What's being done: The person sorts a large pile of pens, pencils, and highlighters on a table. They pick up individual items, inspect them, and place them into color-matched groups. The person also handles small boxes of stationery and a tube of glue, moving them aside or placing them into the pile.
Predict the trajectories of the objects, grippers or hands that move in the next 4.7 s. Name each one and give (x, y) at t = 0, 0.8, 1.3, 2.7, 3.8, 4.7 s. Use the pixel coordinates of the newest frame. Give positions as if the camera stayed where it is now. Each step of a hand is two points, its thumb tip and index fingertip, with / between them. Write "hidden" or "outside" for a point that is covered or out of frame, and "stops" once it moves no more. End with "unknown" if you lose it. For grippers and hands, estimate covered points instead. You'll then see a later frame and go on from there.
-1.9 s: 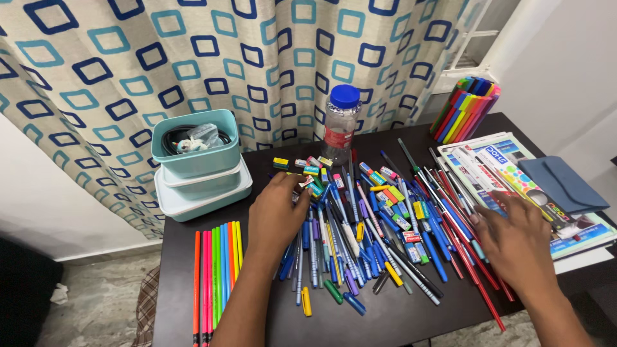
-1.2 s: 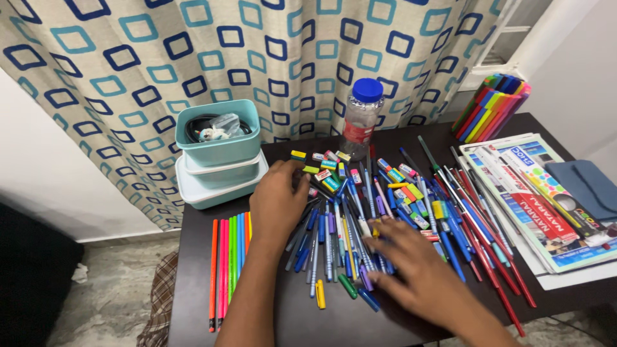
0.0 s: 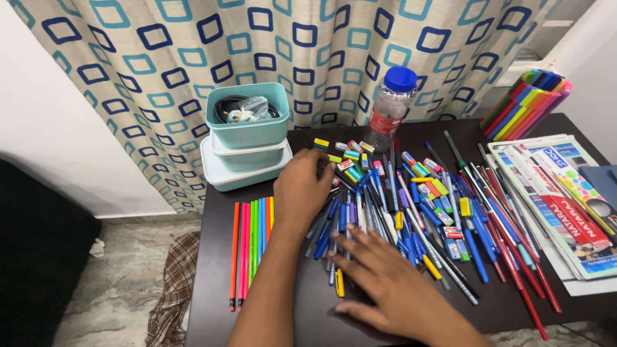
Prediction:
pile of assorted pens: (374, 227) (372, 226) (371, 222) (390, 234) (396, 237) (398, 236)
left hand: (333, 165)/(325, 164) (335, 171)/(328, 167) (337, 174)/(332, 167) (404, 248)/(402, 231) (398, 225)/(395, 213) (397, 221)/(394, 209)
right hand: (337, 310)/(335, 255) (348, 251)/(367, 208) (362, 238)/(372, 206) (434, 263)/(437, 237) (502, 208)/(503, 194) (504, 216)/(513, 200)

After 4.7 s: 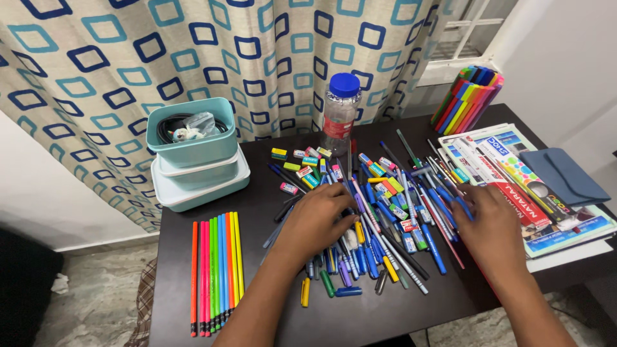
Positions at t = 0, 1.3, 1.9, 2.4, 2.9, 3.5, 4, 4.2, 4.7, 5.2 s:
DOMS neon pencil box: (525, 177) (525, 177) (525, 177) (521, 164) (518, 126) (303, 149) (325, 137) (320, 148) (308, 157) (308, 158)
pile of assorted pens: (359, 234) (342, 228) (362, 227) (346, 229) stops
left hand: (355, 220)/(351, 208) (290, 166)/(287, 161) (349, 204)/(347, 197) (348, 200)/(344, 196) (346, 194)/(341, 176) (290, 155)/(293, 142) (306, 158)/(274, 127) (326, 176)/(312, 135) (318, 173)/(317, 145) (317, 177)/(314, 145)
right hand: (454, 204)/(461, 188) (372, 243)/(370, 227) (495, 151)/(499, 142) (521, 178)/(532, 165) (510, 156)/(520, 133) (348, 186)/(335, 152) (397, 131)/(389, 129) (385, 134)/(378, 133) (377, 143)/(383, 132) (368, 157)/(364, 135)

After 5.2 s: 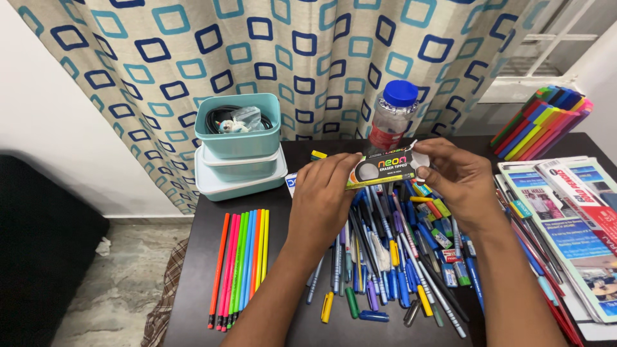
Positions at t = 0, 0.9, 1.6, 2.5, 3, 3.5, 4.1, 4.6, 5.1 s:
DOMS neon pencil box: (357, 173) (347, 183) (340, 202) (249, 200) (152, 235) (170, 261) (200, 262) (271, 207) (266, 207)
neon yellow pencil: (265, 254) (265, 254) (265, 254) (265, 254) (265, 254) (243, 318) (334, 193) (396, 158) (374, 158)
left hand: (357, 189)/(358, 155) (348, 193)/(364, 157) (360, 197)/(379, 166) (282, 188)/(301, 154) (193, 222)/(195, 194) (214, 240)/(213, 215) (247, 238)/(244, 212) (308, 202)/(310, 172) (297, 206)/(297, 172)
right hand: (416, 175)/(415, 150) (405, 194)/(402, 158) (395, 199)/(394, 178) (351, 222)/(347, 202) (292, 287)/(258, 285) (294, 301)/(269, 298) (343, 178)/(345, 171) (425, 138)/(451, 115) (404, 145)/(436, 129)

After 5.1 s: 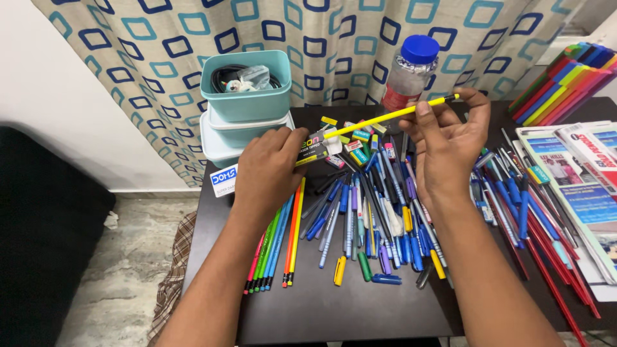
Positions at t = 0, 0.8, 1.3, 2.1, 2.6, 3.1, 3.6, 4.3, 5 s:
neon yellow pencil: (390, 116) (350, 140) (365, 134) (387, 146) (426, 101) (400, 108) (405, 126) (373, 133) hidden
left hand: (304, 171)/(305, 134) (337, 178)/(321, 134) (333, 175)/(317, 133) stops
right hand: (422, 105)/(457, 88) (365, 138)/(369, 133) (404, 115)/(399, 116) (404, 145)/(402, 96) (369, 136)/(365, 126) (361, 138)/(374, 117) (379, 127)/(368, 129) (380, 128)/(413, 107) (347, 151)/(347, 124)

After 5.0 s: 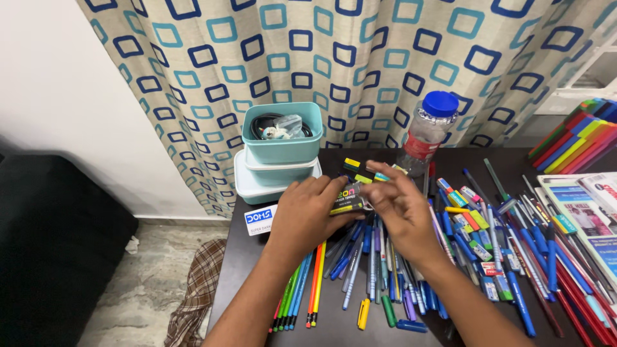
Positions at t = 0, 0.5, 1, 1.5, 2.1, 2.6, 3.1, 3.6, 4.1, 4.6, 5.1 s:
DOMS neon pencil box: (308, 207) (293, 199) (303, 199) (303, 201) stops
neon orange pencil: (315, 276) (315, 276) (317, 272) (317, 279) (327, 286) (407, 191) (399, 195) (393, 209) (398, 172) (375, 183) (369, 183)
left hand: (360, 219)/(344, 178) (343, 201)/(325, 167) (349, 205)/(334, 171) (348, 208)/(333, 175) (351, 209)/(334, 175) (353, 211)/(338, 176) stops
right hand: (375, 193)/(373, 168) (329, 296)/(327, 285) (321, 313)/(311, 303) (321, 316)/(313, 314) (324, 326)/(321, 318) (394, 197)/(379, 184) (388, 208)/(361, 193) (377, 214)/(377, 189) (410, 169)/(414, 157) (388, 179)/(394, 170) (385, 184)/(393, 178)

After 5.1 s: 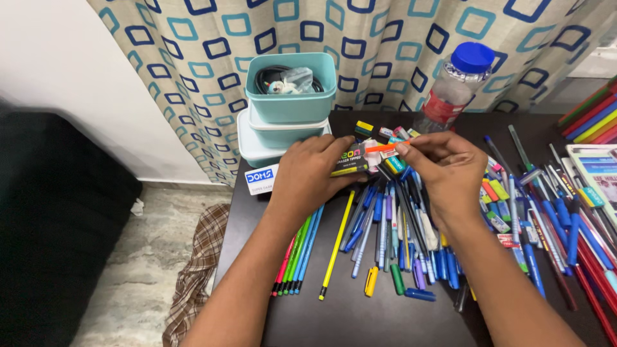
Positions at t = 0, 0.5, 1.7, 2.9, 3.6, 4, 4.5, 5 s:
neon yellow pencil: (337, 243) (337, 243) (339, 250) (403, 166) (402, 162) (408, 157) (408, 157) (394, 154)
right hand: (403, 149)/(412, 142) (372, 167)/(368, 161) (348, 251)/(334, 247) (394, 170)/(387, 158) (421, 154)/(424, 124) (440, 132)/(434, 134) (438, 142)/(431, 141) (428, 158)/(424, 146)

